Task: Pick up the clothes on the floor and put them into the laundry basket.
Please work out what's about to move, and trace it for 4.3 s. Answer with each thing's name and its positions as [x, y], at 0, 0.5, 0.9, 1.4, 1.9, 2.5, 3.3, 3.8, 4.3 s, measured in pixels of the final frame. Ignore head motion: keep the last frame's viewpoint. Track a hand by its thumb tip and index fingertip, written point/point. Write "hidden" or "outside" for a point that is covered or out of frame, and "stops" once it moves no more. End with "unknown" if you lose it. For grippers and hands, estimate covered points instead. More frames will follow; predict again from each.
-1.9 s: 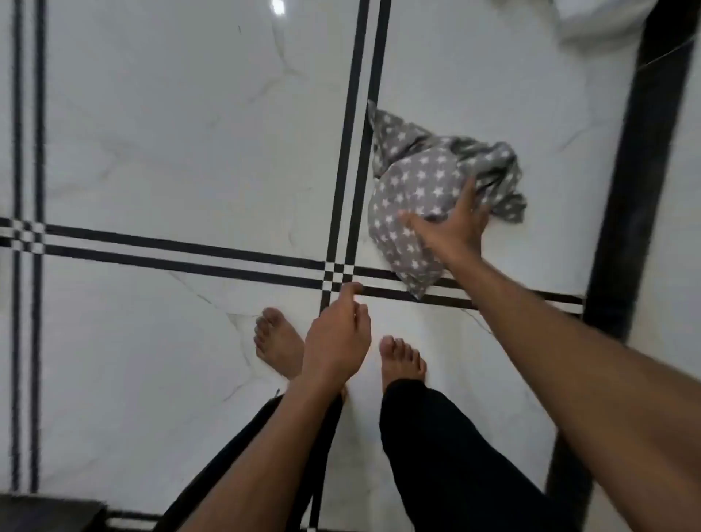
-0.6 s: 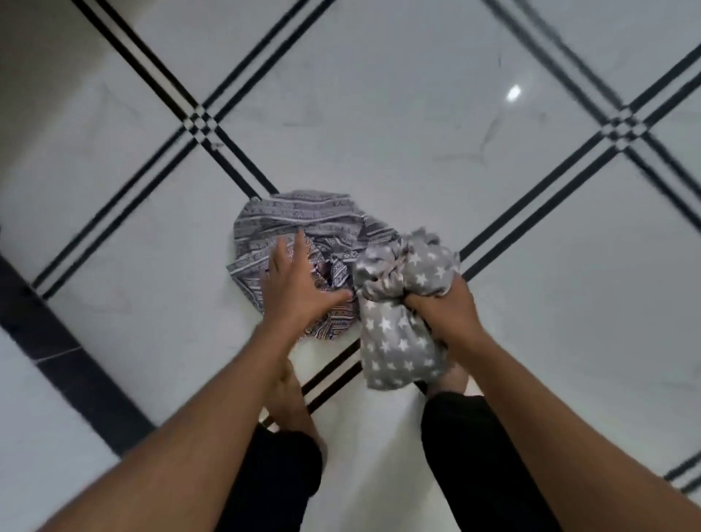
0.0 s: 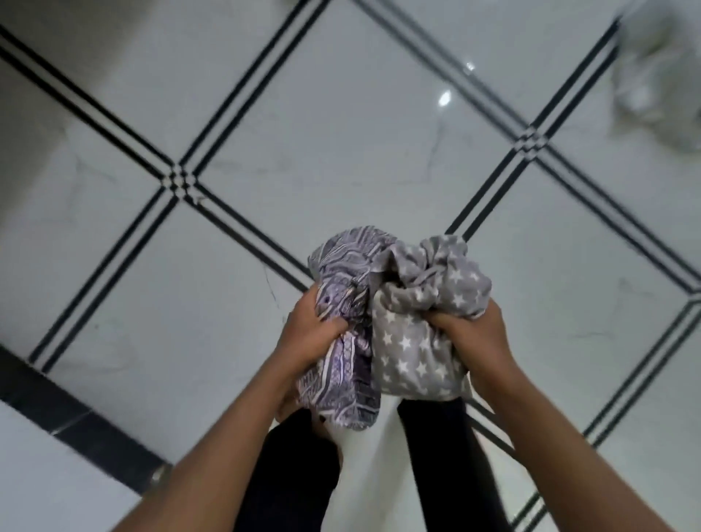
grey star-print cloth: [427, 313] hidden hidden hidden hidden outside outside outside outside
purple striped patterned cloth: [345, 324] hidden hidden hidden hidden outside hidden outside outside

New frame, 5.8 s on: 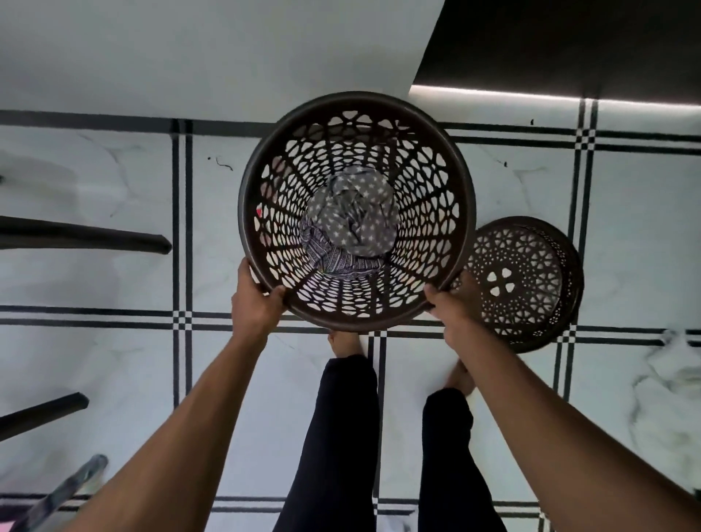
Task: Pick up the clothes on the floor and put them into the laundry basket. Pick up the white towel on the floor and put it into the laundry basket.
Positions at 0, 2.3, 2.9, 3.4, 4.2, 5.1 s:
cream-white towel: [668, 406] [668, 406] [637, 433] [602, 504] [447, 498] outside
right hand: [421, 290]/[439, 272] outside outside outside outside outside

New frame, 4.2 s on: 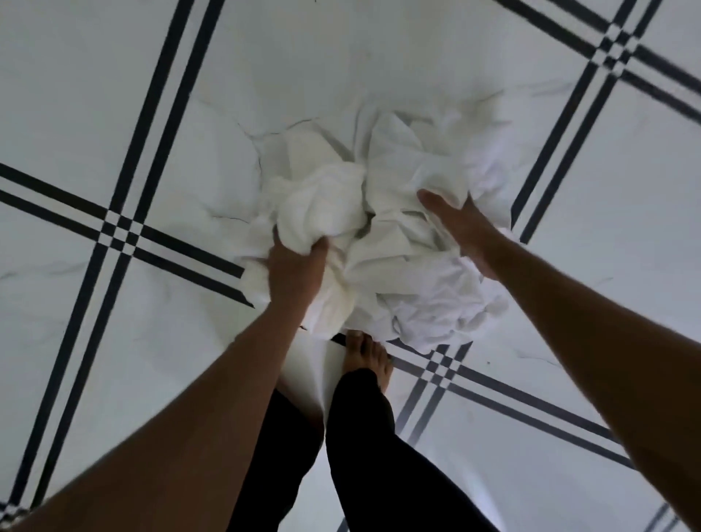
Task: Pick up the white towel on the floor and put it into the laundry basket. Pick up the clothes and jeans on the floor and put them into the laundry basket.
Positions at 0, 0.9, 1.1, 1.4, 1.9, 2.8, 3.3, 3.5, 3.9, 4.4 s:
cream-white towel: [312, 225] outside outside outside outside outside stops
plain white garment: [427, 230] hidden hidden hidden outside outside stops

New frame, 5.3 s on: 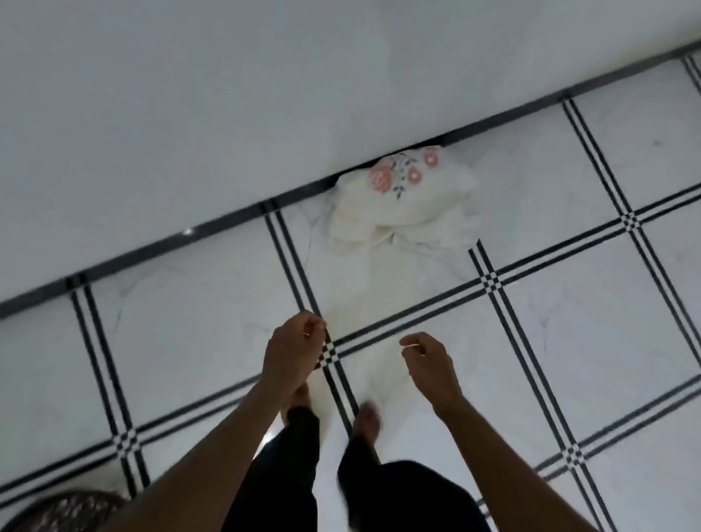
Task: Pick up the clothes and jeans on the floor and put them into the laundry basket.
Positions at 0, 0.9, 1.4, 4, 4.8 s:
white cloth with pink flowers: [403, 200] [395, 201] [456, 235] outside hidden
left hand: [320, 326]/[329, 329] [395, 175]/[393, 191] [511, 198]/[495, 196] outside unknown
right hand: [406, 353]/[396, 346] [413, 179]/[405, 193] [534, 213]/[500, 208] outside unknown

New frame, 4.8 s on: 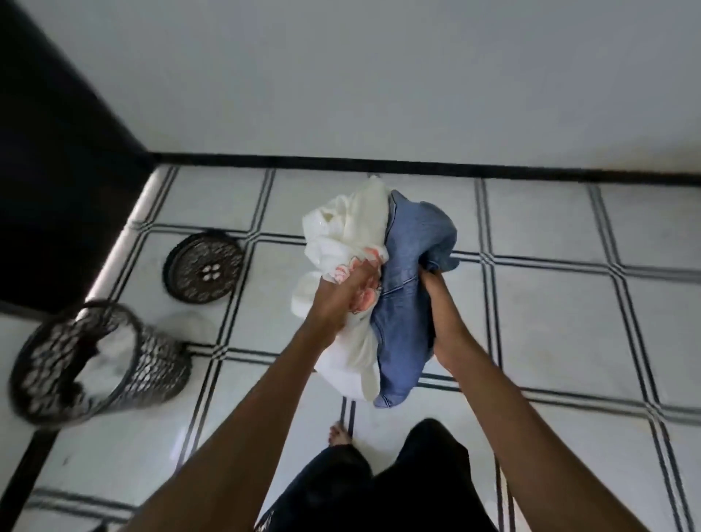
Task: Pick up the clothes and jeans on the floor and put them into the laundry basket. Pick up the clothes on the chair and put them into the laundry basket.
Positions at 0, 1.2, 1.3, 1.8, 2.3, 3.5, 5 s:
white cloth with pink flowers: [345, 285] outside outside [47, 386] [67, 384] [76, 390] [76, 390]
blue jeans: [411, 291] [2, 299] [1, 311] [99, 329] [119, 332] [93, 351] [93, 351]
left hand: [373, 265]/[374, 259] outside outside [54, 370]/[62, 377] [67, 409]/[49, 409] outside outside
right hand: [411, 261]/[399, 263] outside outside [73, 341]/[75, 345] [98, 307]/[93, 308] outside outside

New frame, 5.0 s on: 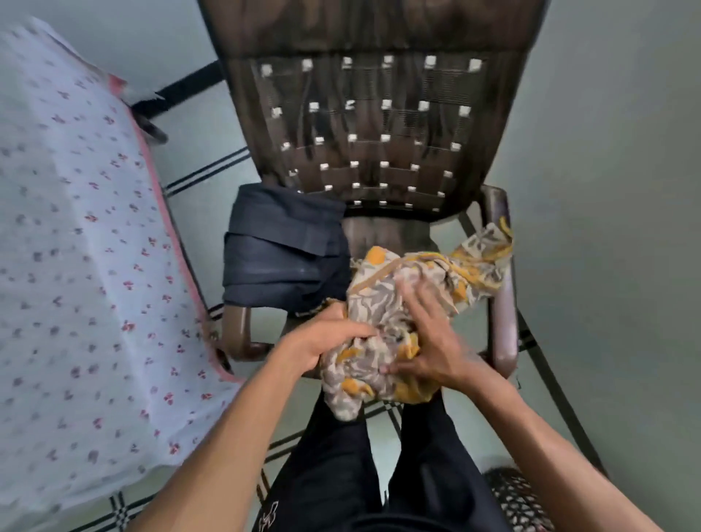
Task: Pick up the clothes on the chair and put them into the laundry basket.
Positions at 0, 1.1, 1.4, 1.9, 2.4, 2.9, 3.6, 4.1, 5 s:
yellow and grey patterned cloth: [400, 318] [334, 291] [432, 418] outside outside outside outside stops
dark navy garment: [285, 247] [265, 300] [351, 417] outside outside outside outside stops
left hand: [385, 332]/[376, 320] [275, 315]/[282, 307] [370, 450]/[382, 445] outside outside outside outside outside outside
right hand: [379, 366]/[397, 278] [323, 306]/[321, 309] [440, 464]/[436, 445] outside outside outside outside outside outside

